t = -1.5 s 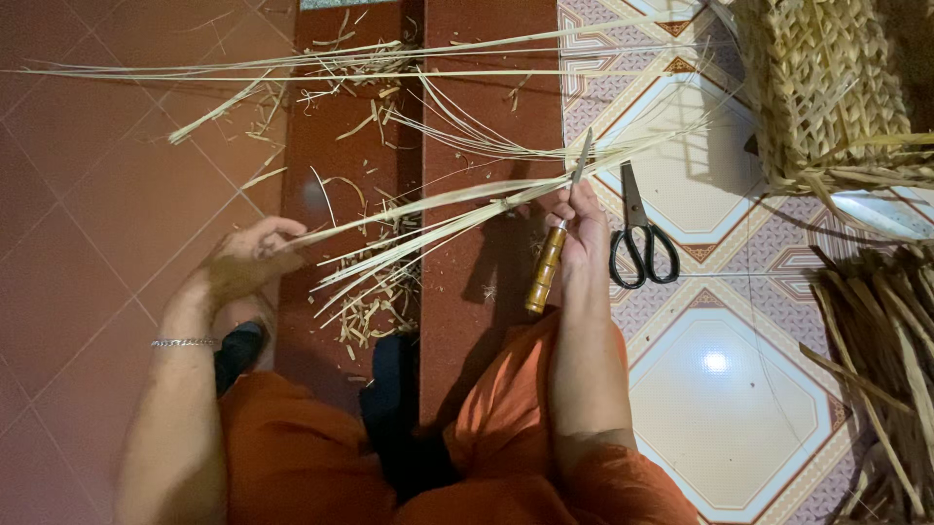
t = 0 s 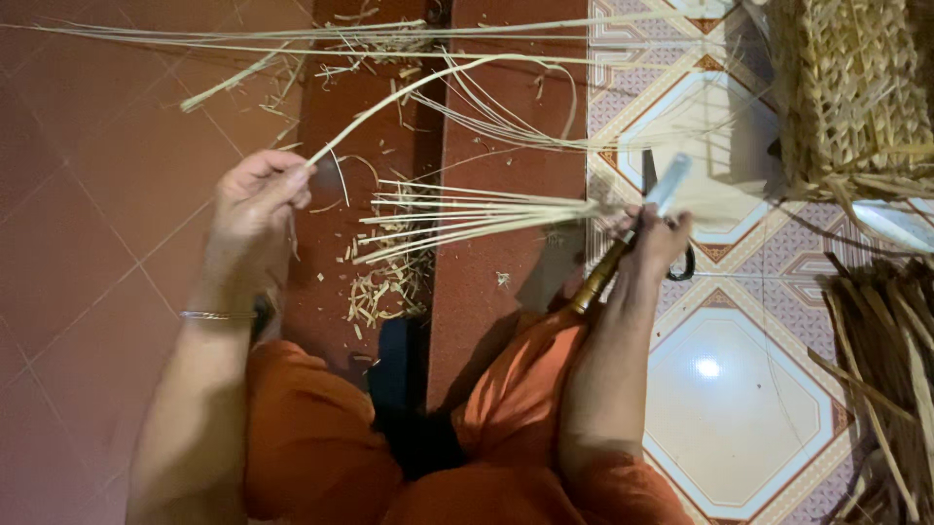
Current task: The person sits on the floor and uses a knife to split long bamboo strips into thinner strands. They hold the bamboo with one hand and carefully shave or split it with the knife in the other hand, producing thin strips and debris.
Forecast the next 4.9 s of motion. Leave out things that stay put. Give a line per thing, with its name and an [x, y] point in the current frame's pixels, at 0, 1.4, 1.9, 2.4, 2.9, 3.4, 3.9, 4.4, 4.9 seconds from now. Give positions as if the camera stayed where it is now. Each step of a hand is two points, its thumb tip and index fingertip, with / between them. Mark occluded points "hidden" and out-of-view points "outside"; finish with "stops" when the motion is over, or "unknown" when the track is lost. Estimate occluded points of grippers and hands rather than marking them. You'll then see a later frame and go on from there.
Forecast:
wooden-handled knife: [632, 232] [465, 240] [488, 245] [537, 236] [584, 226] [597, 224] [648, 233] [699, 242] [723, 233]
tied bundle of bamboo strips: [547, 214] [557, 233] stops
thin flexible bamboo strip: [416, 85] [504, 159] [503, 180] [518, 180] [467, 191] [441, 195] [381, 150] [512, 103] [577, 155]
left hand: [298, 176]/[304, 169] [424, 222]/[426, 227] [416, 224]/[419, 229] [384, 224]/[383, 224] [332, 221]/[333, 219] [291, 227]/[291, 223] [258, 209]/[256, 202] [448, 151]/[452, 141] [550, 157]/[551, 157]
right hand: [650, 204]/[682, 204] [458, 225]/[451, 202] [486, 215]/[477, 201] [544, 197]/[536, 182] [599, 194]/[597, 174] [612, 193]/[611, 176] [684, 199]/[682, 180] [746, 217]/[745, 196] [773, 216]/[773, 194]

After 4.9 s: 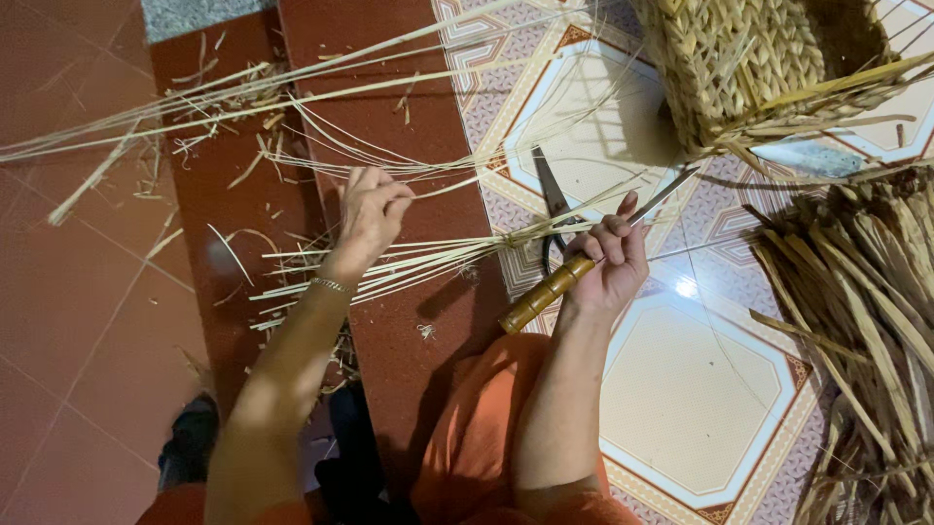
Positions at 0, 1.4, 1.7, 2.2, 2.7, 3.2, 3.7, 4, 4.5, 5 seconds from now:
wooden-handled knife: [598, 248] [606, 246] [596, 250] [537, 256] [522, 272] [563, 269] [532, 267] [486, 298] [321, 307] [279, 341]
tied bundle of bamboo strips: [467, 246] [467, 246] [467, 254] [473, 242] [497, 234] [515, 255] [493, 226] [416, 249] stops
long straight bamboo strip: hidden hidden [460, 245] [449, 234] [473, 233] [350, 250] [199, 287] [219, 312] [293, 244] [297, 249]
left hand: [409, 201]/[411, 200] [421, 221]/[427, 217] [415, 248]/[426, 245] [432, 232]/[434, 231] [449, 234]/[449, 234] [324, 255]/[328, 255] [170, 306]/[170, 303] [179, 337]/[183, 335] [179, 347]/[192, 333] [225, 350]/[239, 349]
right hand: [642, 219]/[635, 198] [638, 216]/[628, 194] [626, 207]/[617, 192] [563, 222]/[555, 223] [538, 235]/[530, 237] [589, 237]/[581, 240] [553, 242]/[549, 235] [497, 253]/[495, 221] [296, 280]/[279, 256] [259, 330]/[245, 302]

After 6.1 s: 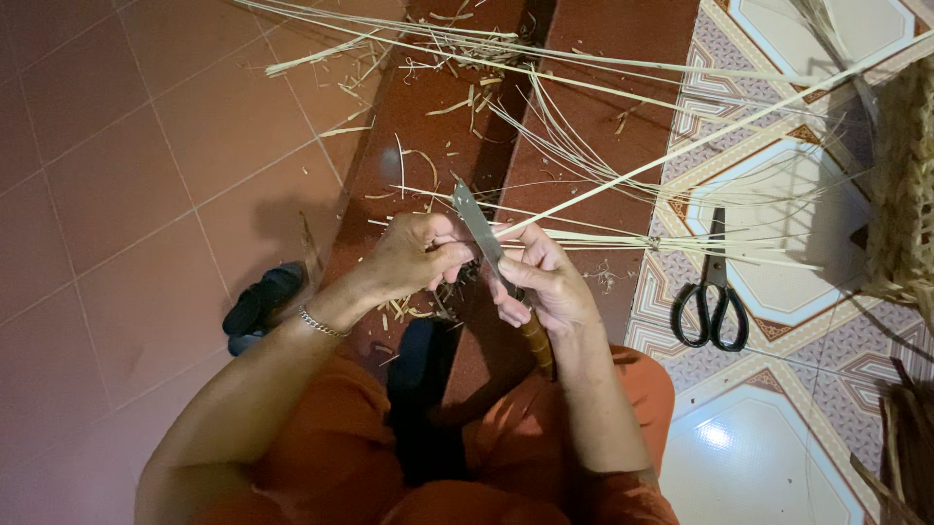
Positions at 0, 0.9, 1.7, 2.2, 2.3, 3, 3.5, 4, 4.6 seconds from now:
wooden-handled knife: [505, 277] [504, 274] [527, 262] [561, 255] [565, 253] [586, 254] [515, 256] stops
long straight bamboo strip: [620, 179] [635, 137] [653, 134] [663, 160] [665, 162] [682, 173] [680, 156] [590, 190] [608, 187]
left hand: [471, 251]/[471, 255] [474, 262]/[482, 265] [464, 266]/[484, 255] [444, 278]/[466, 269] [440, 281]/[463, 270] [415, 286]/[436, 275] [462, 250]/[465, 245] [467, 250]/[465, 254] [466, 248]/[466, 252]
right hand: [505, 262]/[493, 234] [497, 258]/[493, 240] [518, 245]/[513, 225] [557, 232]/[559, 217] [565, 230]/[566, 215] [589, 223]/[591, 212] [510, 239]/[514, 226] [511, 244]/[513, 230] [510, 244]/[522, 231]

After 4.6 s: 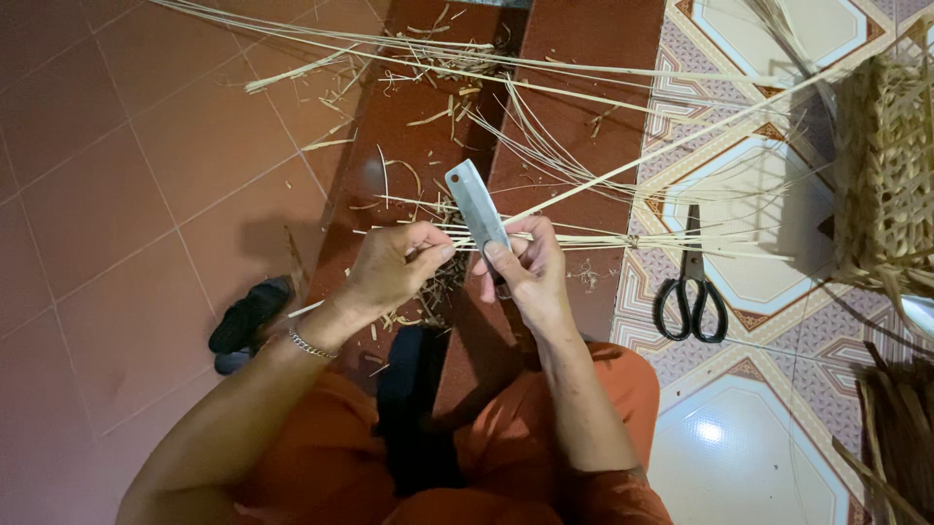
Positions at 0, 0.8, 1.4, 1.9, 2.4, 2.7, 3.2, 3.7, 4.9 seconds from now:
wooden-handled knife: [498, 262] [535, 243] [580, 257] [490, 269] [527, 254] [555, 245] [492, 268] [488, 268] [560, 244]
long straight bamboo strip: [584, 185] [580, 178] [495, 185] [606, 177] [563, 198] [547, 208] [568, 190] [556, 198] [450, 240]
left hand: [450, 250]/[450, 254] [440, 242]/[443, 249] [403, 239]/[411, 242] [440, 255]/[447, 255] [423, 260]/[431, 259] [407, 259]/[415, 264] [445, 248]/[446, 251] [450, 249]/[450, 254] [407, 260]/[413, 254]
right hand: [493, 244]/[504, 231] [543, 224]/[547, 202] [588, 223]/[585, 187] [483, 248]/[474, 230] [526, 234]/[517, 203] [558, 222]/[551, 200] [486, 248]/[478, 214] [482, 245]/[478, 239] [563, 217]/[567, 216]

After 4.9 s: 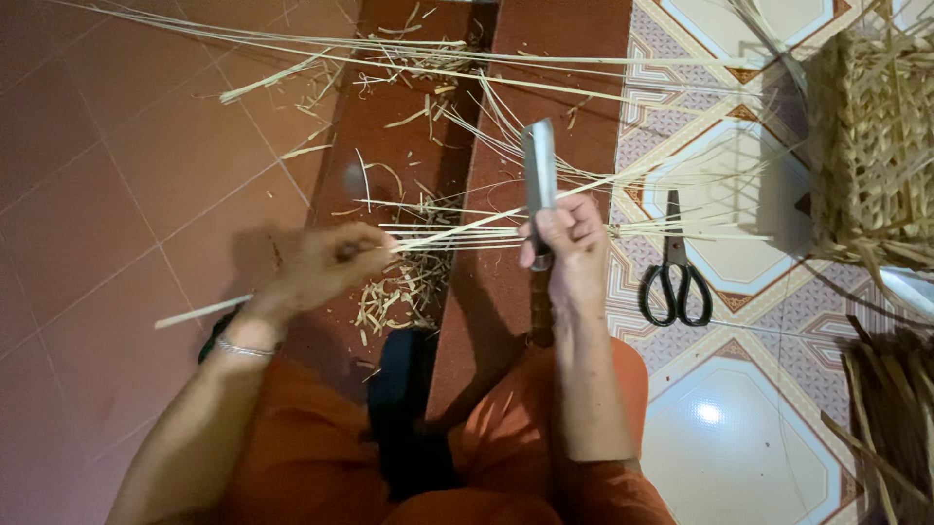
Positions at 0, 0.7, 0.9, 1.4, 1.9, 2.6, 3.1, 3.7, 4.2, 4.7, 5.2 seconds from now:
wooden-handled knife: [541, 236] [485, 256] [492, 253] [540, 239] [607, 233] [520, 248] [461, 264] [477, 267] [482, 264] [511, 253] [545, 244]
long straight bamboo strip: [430, 238] [373, 264] [366, 271] [347, 275] [315, 274] [246, 192] [277, 108] [524, 126] [633, 131] [641, 155] [618, 179]
left hand: [387, 259]/[394, 253] [423, 255]/[424, 257] [417, 256]/[418, 260] [403, 263]/[403, 269] [385, 257]/[387, 258] [392, 221]/[385, 228] [394, 180]/[402, 178] [422, 226]/[430, 223] [437, 250]/[435, 247] [422, 259]/[424, 258] [386, 270]/[387, 270]
right hand: [542, 209]/[546, 207] [482, 236]/[484, 226] [490, 233]/[490, 222] [541, 214]/[543, 208] [616, 208]/[617, 180] [531, 216]/[521, 197] [469, 233]/[463, 217] [467, 246]/[459, 203] [476, 239]/[474, 224] [512, 230]/[513, 219] [549, 215]/[548, 210]

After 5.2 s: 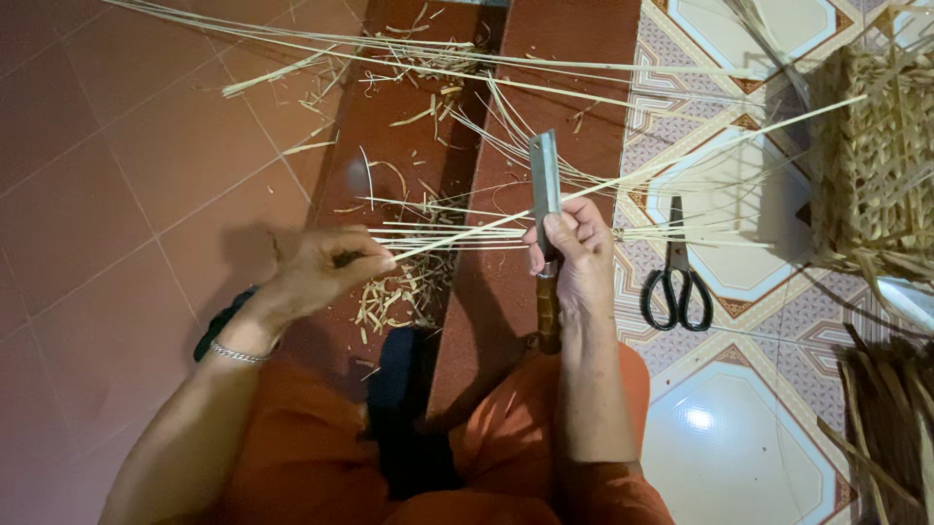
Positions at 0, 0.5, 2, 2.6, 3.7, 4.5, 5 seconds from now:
wooden-handled knife: [547, 244] [565, 237] [536, 244] [562, 240] [635, 229] [470, 264] [616, 235]
long straight bamboo strip: [620, 179] [613, 185] [446, 231] [397, 245] [363, 217] [438, 219] [400, 218]
left hand: [389, 267]/[389, 268] [355, 267]/[361, 263] [381, 257]/[379, 259] [353, 261]/[354, 263] [345, 233]/[343, 227] [400, 237]/[402, 237] [376, 227]/[373, 225]
right hand: [551, 214]/[550, 210] [573, 206]/[577, 204] [541, 214]/[545, 206] [570, 212]/[579, 203] [656, 210]/[665, 188] [459, 243]/[458, 205] [646, 205]/[647, 173]

